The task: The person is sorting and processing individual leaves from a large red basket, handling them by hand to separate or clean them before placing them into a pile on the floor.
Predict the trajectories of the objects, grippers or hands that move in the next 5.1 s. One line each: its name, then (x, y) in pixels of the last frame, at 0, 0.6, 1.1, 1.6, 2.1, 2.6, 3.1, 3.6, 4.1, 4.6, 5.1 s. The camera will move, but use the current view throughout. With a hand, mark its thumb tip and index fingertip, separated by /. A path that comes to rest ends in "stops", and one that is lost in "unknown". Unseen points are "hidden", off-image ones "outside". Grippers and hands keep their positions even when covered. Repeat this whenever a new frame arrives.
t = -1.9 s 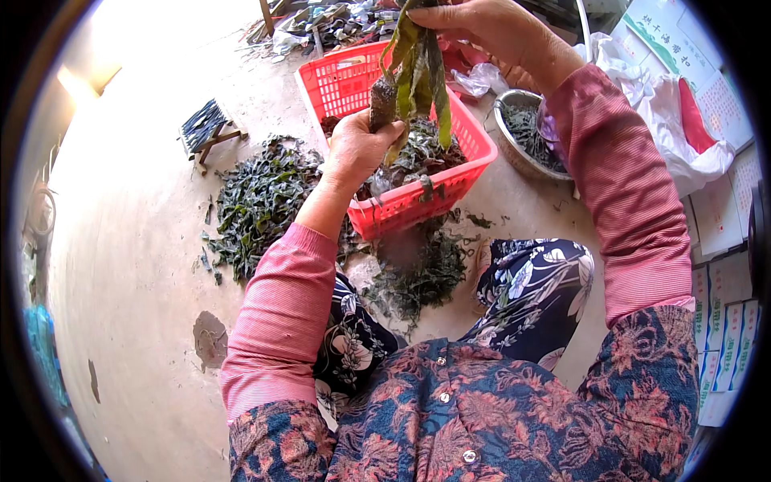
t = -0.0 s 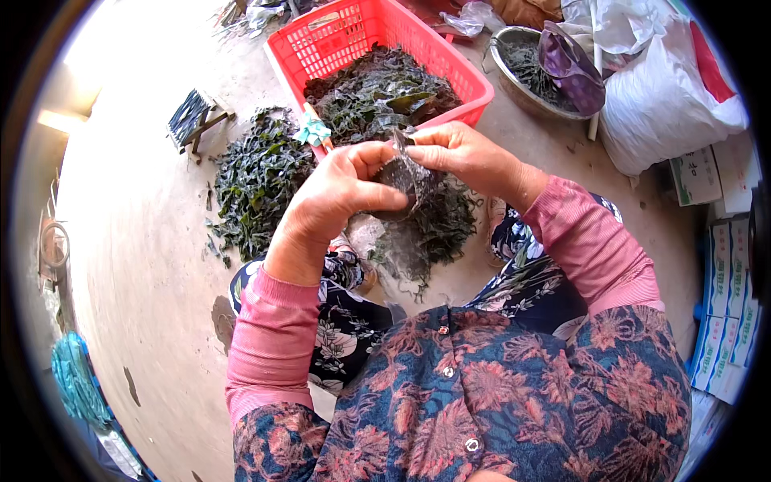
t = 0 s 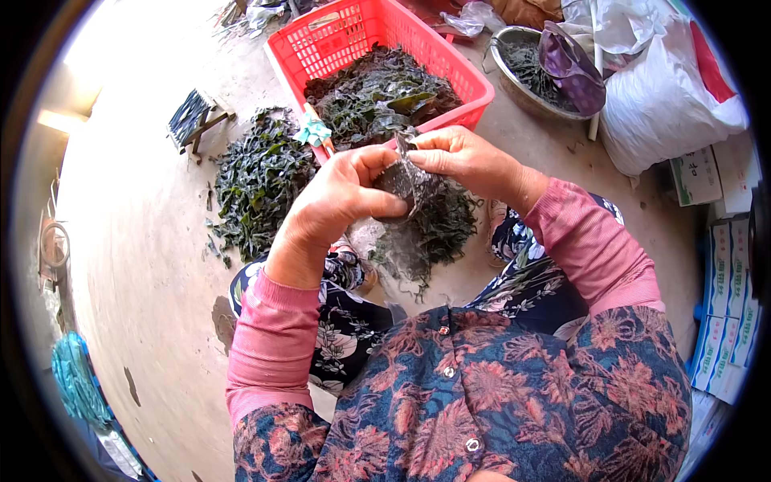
long dark green kelp strip: (407, 183) (399, 174) (389, 172) (378, 170) (383, 166) (338, 158) (348, 155) (346, 160) (341, 173) (373, 119) (332, 120)
left hand: (405, 207)/(417, 174) (388, 176)/(389, 162) (394, 184)/(389, 156) (377, 176)/(385, 155) (317, 183)/(329, 174) (283, 182)/(285, 174) (369, 170)/(375, 145) (325, 176)/(327, 182) (319, 192)/(319, 193) (317, 132)/(343, 166) (311, 92)/(340, 77)
right hand: (410, 162)/(398, 169) (408, 164)/(404, 175) (411, 172)/(432, 181) (397, 198)/(406, 192) (435, 162)/(460, 156) (376, 151)/(386, 145) (352, 140)/(368, 131) (378, 151)/(387, 145) (378, 176)/(377, 173) (381, 103)/(384, 102) (406, 152)/(406, 116)

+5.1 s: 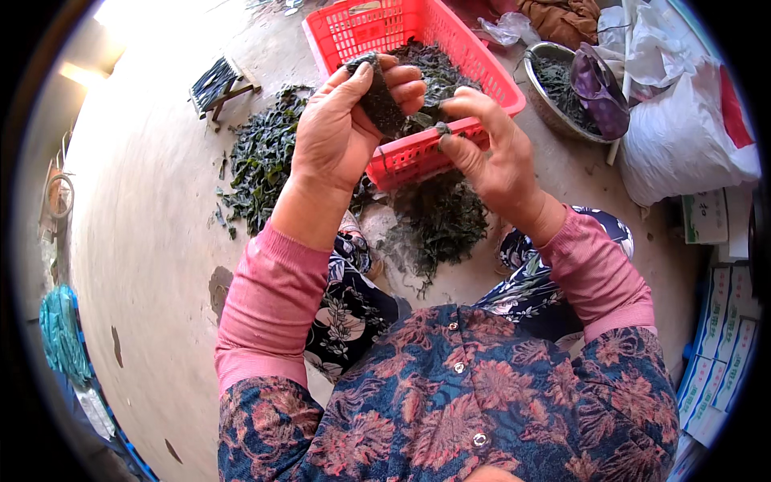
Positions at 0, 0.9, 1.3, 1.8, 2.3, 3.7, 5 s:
long dark green kelp strip: (378, 99) (437, 142) (419, 139) (420, 150) (419, 143) (378, 119) (401, 137)
left hand: (363, 68)/(393, 60) (427, 134)/(431, 135) (402, 137)/(400, 106) (412, 156)/(416, 126) (410, 144)/(412, 132) (366, 142)/(375, 132) (398, 110)/(411, 110)
right hand: (448, 140)/(451, 107) (440, 114)/(423, 107) (429, 136)/(419, 149) (423, 154)/(417, 163) (425, 132)/(408, 152) (389, 123)/(389, 120) (405, 193)/(380, 187)

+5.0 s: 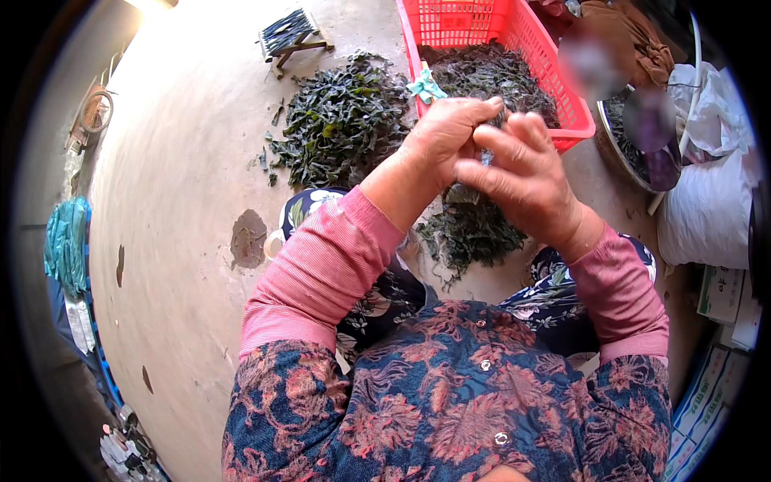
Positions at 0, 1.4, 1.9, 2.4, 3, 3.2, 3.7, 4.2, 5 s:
long dark green kelp strip: (494, 127) (476, 84) (479, 138) (466, 130) (479, 123) (473, 118) (498, 148) (491, 147) (501, 136)
left hand: (493, 101)/(503, 104) (428, 30)/(438, 31) (484, 97)/(488, 95) (463, 78)/(467, 78) (454, 66)/(460, 65) (433, 60)/(440, 60) (478, 101)/(484, 108) (492, 167)/(500, 138) (489, 130)/(494, 111)
right hand: (486, 180)/(469, 166) (533, 114)/(520, 107) (486, 158)/(463, 142) (483, 178)/(475, 149) (485, 180)/(467, 167) (506, 163)/(490, 160) (534, 140)/(526, 136) (504, 135)/(493, 143) (507, 135)/(508, 149)

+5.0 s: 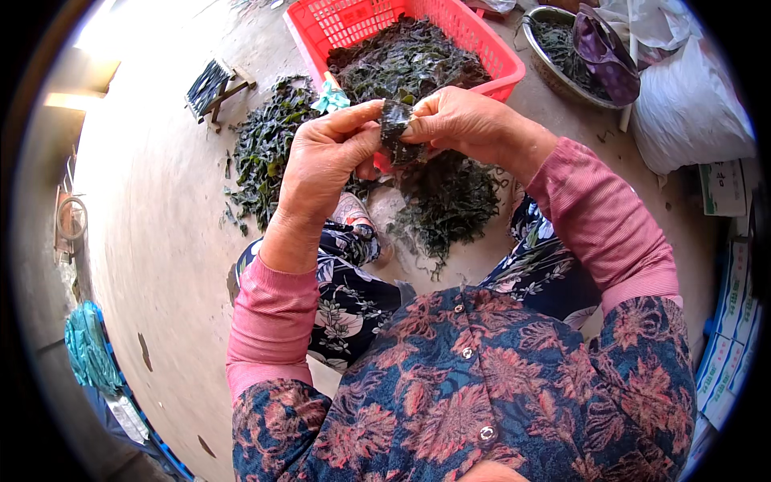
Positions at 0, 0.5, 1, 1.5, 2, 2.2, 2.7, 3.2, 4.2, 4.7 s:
long dark green kelp strip: (396, 130) (367, 116) (356, 124) (399, 127) (381, 121) (386, 175) (369, 87) (392, 106) (397, 113) (366, 120)
left hand: (381, 130)/(384, 107) (342, 112)/(352, 118) (292, 140)/(294, 143) (285, 172)/(285, 170) (348, 114)/(390, 155) (375, 111)/(390, 119) (333, 45)/(366, 37) (374, 83)/(384, 94) (381, 122)/(384, 97) (325, 116)/(330, 121)
right hand: (398, 129)/(410, 141) (394, 136)/(397, 143) (401, 113)/(411, 113) (416, 154)/(423, 153) (402, 127)/(400, 120) (402, 195)/(381, 191) (383, 133)/(375, 125) (420, 85)/(409, 82) (398, 120)/(393, 133) (403, 135)/(420, 133)

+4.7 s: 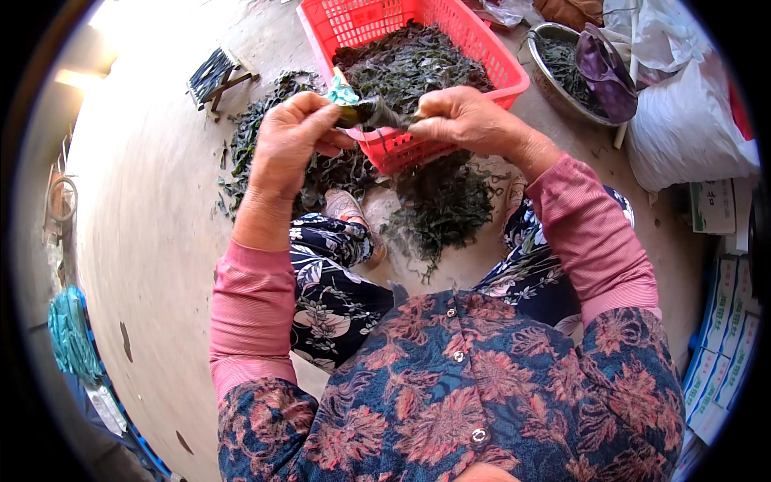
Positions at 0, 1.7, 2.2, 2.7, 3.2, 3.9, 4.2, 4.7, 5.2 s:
long dark green kelp strip: (376, 114) (350, 87) (397, 98) (410, 111) (396, 112) (388, 115) (364, 100) (360, 136) (424, 112)
left hand: (336, 106)/(340, 111) (325, 46)/(355, 44) (342, 58)/(355, 64) (397, 133)/(410, 101) (380, 110)/(381, 100) (377, 117)/(381, 104) (308, 113)/(313, 109) (304, 151)/(301, 150) (322, 114)/(325, 137)
right hand: (411, 132)/(428, 132) (418, 110)/(425, 80) (442, 85)/(431, 86) (418, 92)/(407, 114) (400, 113)/(400, 131) (392, 105)/(394, 130) (407, 107)/(414, 117) (403, 135)/(398, 136) (430, 73)/(421, 77)

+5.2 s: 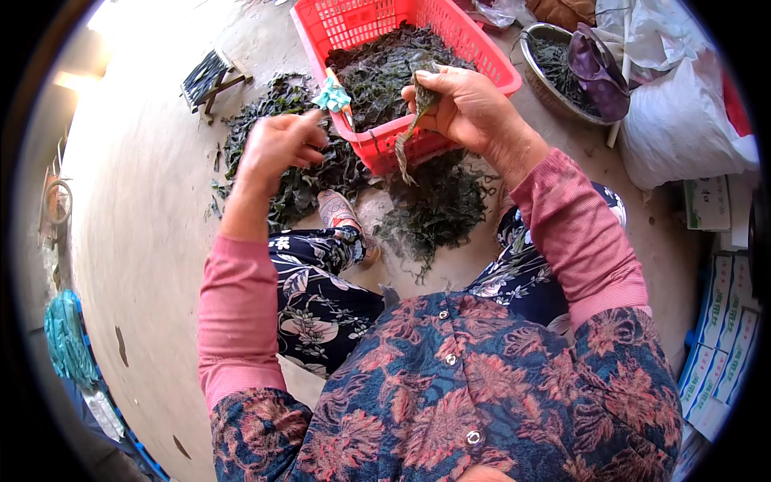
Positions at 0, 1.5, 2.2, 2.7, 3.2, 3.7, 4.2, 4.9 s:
long dark green kelp strip: (418, 111) (379, 122) (393, 124) (386, 115) (379, 129) (356, 129) (383, 155) hidden
left hand: (316, 113)/(319, 136) (329, 77)/(339, 79) (388, 145)/(394, 123) (376, 106)/(384, 119) (369, 126)/(385, 114) (300, 136)/(312, 120) (295, 149)/(297, 149) (262, 87)/(267, 83)
right hand: (424, 71)/(415, 76) (413, 122)/(405, 128) (401, 107)/(402, 123) (394, 120)/(398, 135) (392, 137)/(406, 139) (401, 120)/(409, 120) (390, 149)/(388, 147) (445, 141)/(447, 136)

